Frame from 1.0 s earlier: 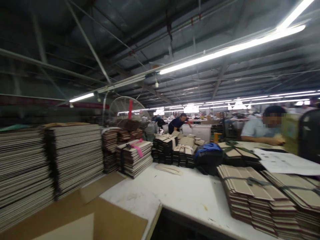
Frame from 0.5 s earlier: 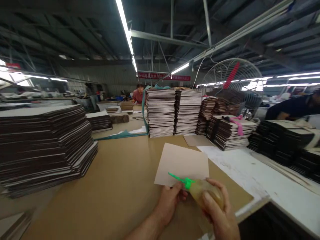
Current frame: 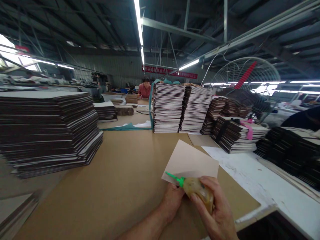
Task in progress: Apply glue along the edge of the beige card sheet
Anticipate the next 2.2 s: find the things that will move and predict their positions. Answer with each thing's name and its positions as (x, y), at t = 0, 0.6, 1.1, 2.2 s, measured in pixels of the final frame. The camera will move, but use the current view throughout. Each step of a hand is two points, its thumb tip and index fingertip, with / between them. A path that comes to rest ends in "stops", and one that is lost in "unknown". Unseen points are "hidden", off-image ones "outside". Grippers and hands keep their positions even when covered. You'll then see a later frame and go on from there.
left hand: (192, 184)/(193, 176) (191, 187)/(192, 187) stops

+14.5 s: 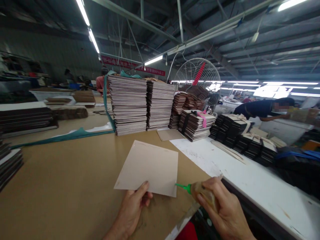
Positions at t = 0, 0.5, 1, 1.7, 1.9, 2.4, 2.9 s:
glue bottle with green nozzle: (203, 195) (202, 200) (204, 204) (204, 184) (202, 194) (206, 182) (201, 199)
right hand: (202, 198)/(203, 191) (201, 203)/(201, 195) (203, 206)/(202, 198) (203, 190)/(204, 182) (202, 196)/(201, 188) (205, 188)/(206, 180) (201, 203)/(201, 195)

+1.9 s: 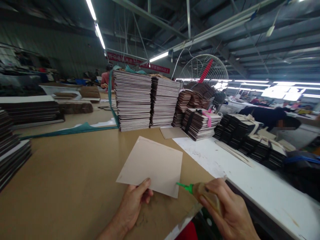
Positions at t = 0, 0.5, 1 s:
glue bottle with green nozzle: (206, 196) (210, 184) (205, 201)
right hand: (206, 198)/(204, 190) (209, 189)/(210, 181) (205, 205)/(204, 197)

